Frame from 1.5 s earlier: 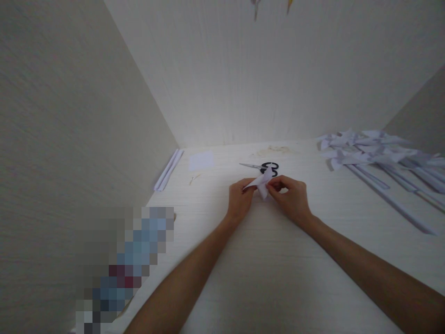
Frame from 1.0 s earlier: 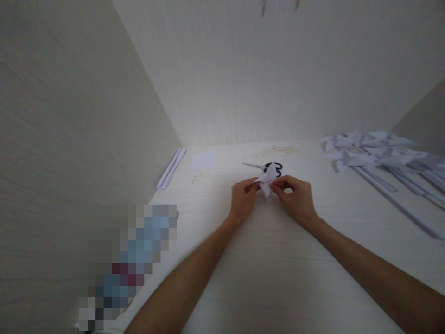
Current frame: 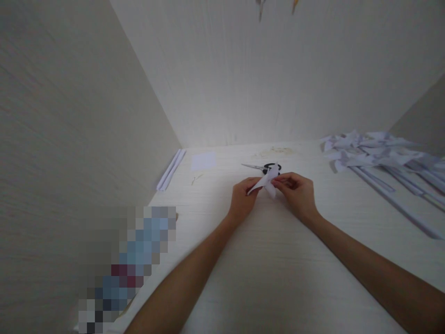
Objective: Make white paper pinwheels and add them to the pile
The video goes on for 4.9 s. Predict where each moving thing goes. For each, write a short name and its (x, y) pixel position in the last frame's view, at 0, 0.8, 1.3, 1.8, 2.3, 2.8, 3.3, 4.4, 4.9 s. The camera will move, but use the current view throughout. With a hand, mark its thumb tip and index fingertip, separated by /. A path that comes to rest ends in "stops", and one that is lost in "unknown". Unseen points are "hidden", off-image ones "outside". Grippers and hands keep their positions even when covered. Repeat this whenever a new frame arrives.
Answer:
white paper pinwheel head: (266, 181) (265, 187) (265, 188) (263, 188) (262, 191) (263, 189) (263, 190) stops
left hand: (263, 187)/(270, 181) (259, 187)/(262, 190) (262, 189)/(265, 193) (262, 188)/(265, 193) (262, 189)/(264, 194) (261, 190)/(265, 194) (262, 192)/(268, 195) (259, 191)/(267, 194) (258, 192)/(264, 194)
right hand: (272, 182)/(274, 180) (271, 185)/(272, 183) (273, 186)/(271, 185) (272, 188)/(268, 187) (268, 192)/(266, 191) (268, 187)/(268, 185) (270, 189)/(268, 189) (269, 189)/(268, 189) (266, 190)/(264, 190)

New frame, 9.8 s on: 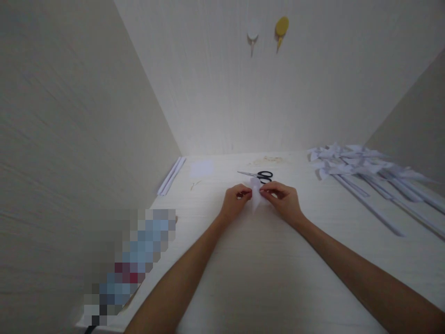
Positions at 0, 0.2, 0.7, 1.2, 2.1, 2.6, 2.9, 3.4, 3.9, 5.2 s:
white paper pinwheel head: (256, 191) (256, 190) (256, 193) (256, 193) (255, 194) (252, 190) (254, 190) (258, 192) (259, 193) (263, 185)
rolled white paper stick: (172, 176) (172, 176) (172, 176) (172, 176) (172, 176) (172, 176) (172, 176) (172, 176) (172, 176) (181, 165)
left hand: (251, 194)/(254, 195) (252, 193)/(255, 193) (253, 195)/(256, 197) (251, 197)/(256, 198) (254, 196)/(256, 200) (252, 191)/(251, 196) (247, 194)/(252, 197) (253, 192)/(256, 193) (251, 192)/(253, 190) (180, 170)/(180, 170)

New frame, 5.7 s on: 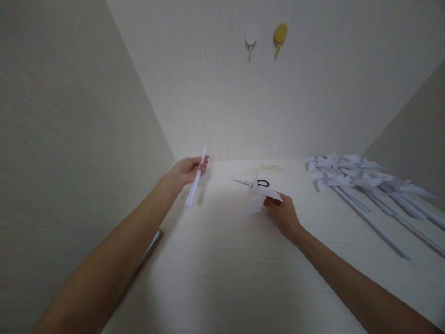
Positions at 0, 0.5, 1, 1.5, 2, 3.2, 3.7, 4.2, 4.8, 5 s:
rolled white paper stick: (197, 178) (235, 236) (232, 239) (230, 242) (227, 232) (227, 233) (233, 243) (234, 242) (238, 245) (237, 246)
left hand: (202, 162)/(206, 159) (236, 195)/(241, 193) (235, 194)/(240, 190) (239, 196)/(243, 192) (246, 193)/(250, 193) (254, 200)/(257, 190) (254, 200)/(259, 193) (251, 203)/(260, 195) (254, 202)/(259, 194) (253, 203)/(260, 197)
right hand: (262, 200)/(260, 197) (263, 199)/(261, 197) (261, 200)/(259, 195) (259, 201)/(257, 199) (270, 197)/(267, 201) (270, 197)/(267, 201) (268, 199)/(266, 202) (263, 200)/(262, 204) (262, 202)/(263, 209) (263, 202)/(263, 208)

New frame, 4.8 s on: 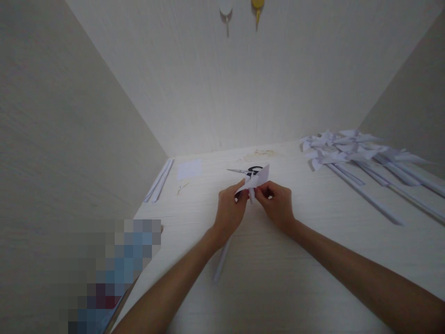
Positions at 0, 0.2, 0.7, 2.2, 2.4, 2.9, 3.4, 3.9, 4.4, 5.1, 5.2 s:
white paper pinwheel head: (254, 181) (254, 182) (251, 187) (252, 187) (252, 187) (251, 180) (254, 184) (252, 181) (254, 183) (237, 174) (231, 173)
rolled white paper stick: (229, 236) (229, 237) hidden hidden hidden (219, 225) (221, 228) (222, 227) (224, 230) (222, 223) (220, 223)
left hand: (247, 191)/(252, 181) (246, 192)/(253, 185) (243, 193)/(253, 183) (243, 195)/(252, 193) (244, 195)/(251, 195) (245, 189)/(250, 192) (249, 193)/(250, 201) (248, 190)/(249, 198) (251, 192)/(249, 203) (238, 184)/(240, 188) (231, 182)/(232, 185)
right hand: (256, 189)/(257, 196) (256, 189)/(257, 195) (260, 189)/(257, 192) (259, 190)/(258, 194) (258, 190)/(257, 195) (255, 187)/(255, 185) (255, 189)/(253, 188) (255, 186)/(253, 187) (258, 187)/(255, 191) (261, 182)/(261, 182) (258, 183)/(259, 191)

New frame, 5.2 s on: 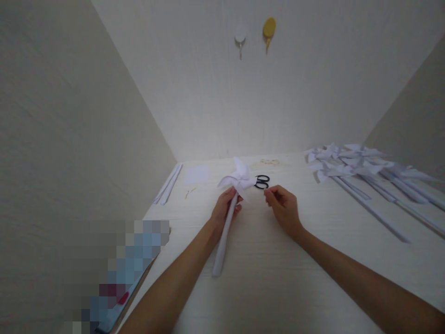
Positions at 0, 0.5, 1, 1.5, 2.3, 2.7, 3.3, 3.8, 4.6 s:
white paper pinwheel head: (239, 180) (236, 174) (247, 173) (248, 172) (256, 174) (251, 173) (266, 180) stops
rolled white paper stick: (227, 228) (249, 220) (251, 223) (250, 223) (246, 224) (247, 223) (250, 228) (252, 229) (253, 229)
left hand: (239, 188)/(240, 191) (244, 191)/(245, 188) (255, 202)/(254, 195) (255, 202)/(255, 196) (256, 204)/(258, 199) (254, 203)/(255, 196) (261, 212)/(261, 204) (264, 216)/(263, 199) (265, 218)/(266, 201)
right hand: (265, 191)/(265, 198) (241, 221)/(253, 224) (261, 200)/(263, 186) (270, 197)/(273, 177) (266, 194)/(268, 183) (259, 202)/(255, 187) (276, 184)/(276, 181) (272, 183)/(271, 181) (271, 186)/(269, 185)

